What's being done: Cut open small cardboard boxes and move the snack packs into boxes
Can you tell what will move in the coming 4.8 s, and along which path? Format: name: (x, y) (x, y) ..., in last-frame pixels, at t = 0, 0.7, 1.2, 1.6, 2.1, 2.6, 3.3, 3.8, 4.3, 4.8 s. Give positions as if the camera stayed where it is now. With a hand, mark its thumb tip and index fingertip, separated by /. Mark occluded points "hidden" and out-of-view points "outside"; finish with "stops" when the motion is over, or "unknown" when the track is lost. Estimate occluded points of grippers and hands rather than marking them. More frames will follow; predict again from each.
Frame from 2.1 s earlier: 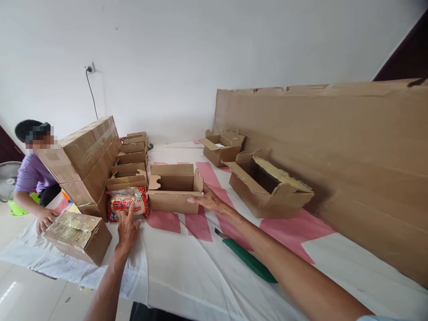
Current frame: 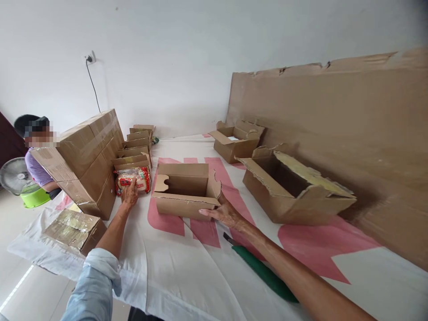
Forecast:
open small cardboard box: (186, 192) (131, 198) (122, 201) stops
small cardboard box with yellowish tape: (76, 234) (76, 234) (84, 238) (115, 254) (144, 259) (143, 259) (144, 257) (146, 262) (150, 265) (152, 265)
green utility knife: (261, 270) (261, 270) (261, 270) (261, 270) (261, 270) (261, 270) (252, 262) (245, 257) (148, 252) (129, 249)
left hand: (136, 191)/(134, 178) (96, 258)/(96, 241) (57, 231)/(57, 226) (84, 260)/(83, 243) (108, 264)/(108, 247) (108, 261)/(106, 248) (101, 250)/(110, 241) (107, 264)/(113, 254) (113, 272)/(118, 252) (114, 271)/(119, 252)
right hand: (198, 209)/(200, 188) (147, 212)/(153, 188) unknown

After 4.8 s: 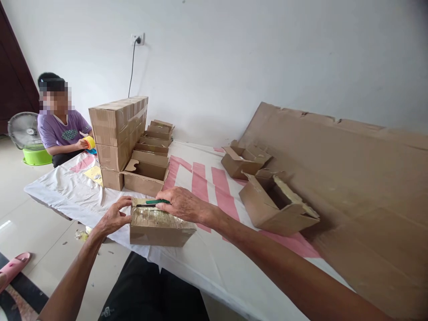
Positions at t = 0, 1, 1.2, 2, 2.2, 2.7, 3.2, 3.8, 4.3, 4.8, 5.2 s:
small cardboard box with yellowish tape: (160, 225) (160, 224) (160, 223) (166, 225) (166, 226) (164, 225) (167, 221) (166, 220) (169, 221) (167, 218) (167, 217)
green utility knife: (157, 202) (143, 205) (150, 204) (152, 203) (153, 204) (159, 206) (203, 202) (231, 232) (197, 209) (224, 204) (231, 246)
left hand: (135, 218)/(140, 207) (131, 217)/(137, 209) (128, 218)/(137, 210) (135, 214)/(137, 211) (138, 216)/(141, 210) (137, 215)/(143, 211) (138, 216)/(147, 206) (143, 216)/(148, 204) (144, 219)/(151, 200) (143, 216)/(148, 197) (144, 213)/(148, 192)
right hand: (158, 204)/(162, 211) (148, 203)/(151, 204) (151, 206)/(155, 204) (156, 202)/(156, 205) (156, 203)/(156, 205) (163, 205)/(164, 208) (206, 202)/(201, 206) (232, 237)/(220, 227) (194, 209)/(186, 213) (222, 206)/(213, 210) (227, 246)/(222, 240)

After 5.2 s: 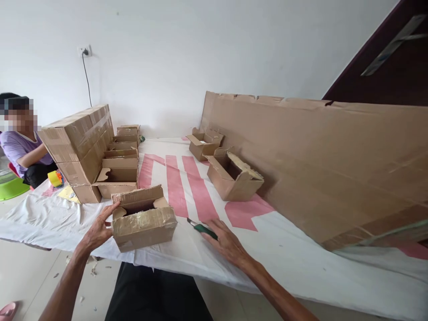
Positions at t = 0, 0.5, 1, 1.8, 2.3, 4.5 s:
green utility knife: (204, 230) (218, 246) stops
purple soft pack: hidden (146, 221) (146, 221) (146, 221) (146, 221) (132, 233)
left hand: (120, 224)/(121, 202) (125, 232)/(118, 200) (121, 220)/(119, 208) (118, 220)/(116, 217) (112, 227)/(112, 210) (138, 252)/(120, 216)
right hand: (202, 231)/(199, 226) (169, 249)/(164, 234) (156, 218)/(156, 208) (174, 204)/(165, 198) (176, 214)/(168, 202) (141, 226)/(149, 221)

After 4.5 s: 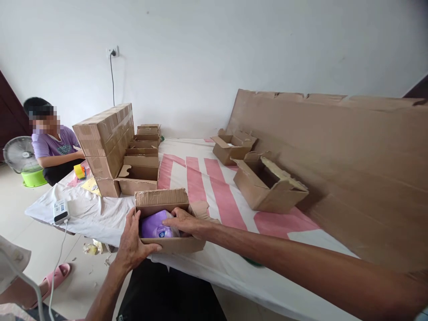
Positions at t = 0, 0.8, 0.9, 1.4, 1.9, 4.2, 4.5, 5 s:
small cardboard box with yellowish tape: (169, 224) (170, 221) (172, 224) (186, 228) (186, 228) (186, 228) (179, 225) (195, 238)
purple soft pack: (158, 226) (182, 205) (185, 204) (185, 199) (172, 193) (175, 178) (196, 168) (189, 168)
left hand: (157, 246)/(141, 210) (154, 234)/(143, 200) (154, 234)/(144, 202) (155, 202)/(153, 192) (154, 193)/(152, 185) (159, 198)/(155, 182) (172, 256)/(172, 248) (185, 267)/(184, 252)
right hand: (161, 222)/(170, 219) (181, 200)/(187, 191) (185, 198)/(188, 189) (189, 191)/(186, 182) (183, 192)/(178, 183) (170, 183)/(167, 167) (193, 177)/(187, 155) (188, 179)/(182, 157)

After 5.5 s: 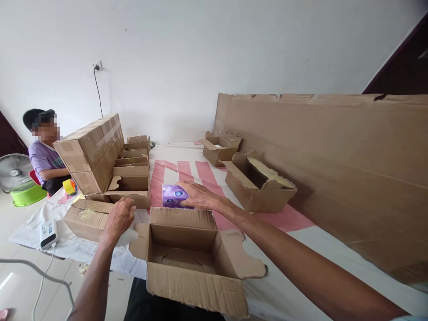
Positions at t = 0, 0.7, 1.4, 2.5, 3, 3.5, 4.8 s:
open small cardboard box: (129, 186) (132, 184) (123, 190) (132, 183) hidden hidden (134, 166)
small cardboard box with yellowish tape: (190, 258) (190, 258) (190, 258) (190, 258) (190, 258) (190, 258) (185, 239)
purple soft pack: (176, 195) (183, 199) hidden (185, 207) (186, 207) (185, 204) (139, 184)
left hand: (136, 209)/(137, 210) (141, 201)/(136, 203) (138, 194)/(139, 197) (137, 192)/(131, 195) unknown

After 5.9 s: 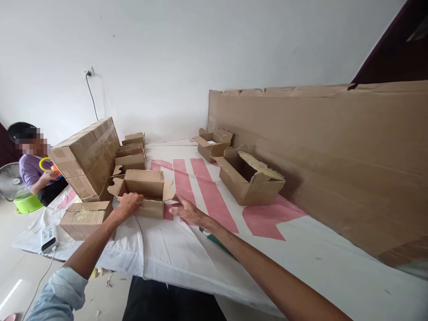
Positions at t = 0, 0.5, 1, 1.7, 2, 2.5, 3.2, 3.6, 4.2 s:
small cardboard box with yellowish tape: (143, 194) (130, 193) (130, 196) (125, 198) stops
green utility knife: (214, 239) (214, 239) (214, 239) (214, 239) (214, 239) (198, 239) (137, 229) (124, 234) (117, 236)
small cardboard box with clear tape: (86, 220) (86, 220) (86, 220) (115, 242) (126, 248) (140, 244) (146, 246) stops
left hand: (136, 205)/(140, 205) (125, 199)/(128, 199) (116, 204)/(117, 197) (98, 230)/(93, 221) (110, 237)/(106, 229) (113, 237)/(115, 234) (121, 239)/(120, 234) stops

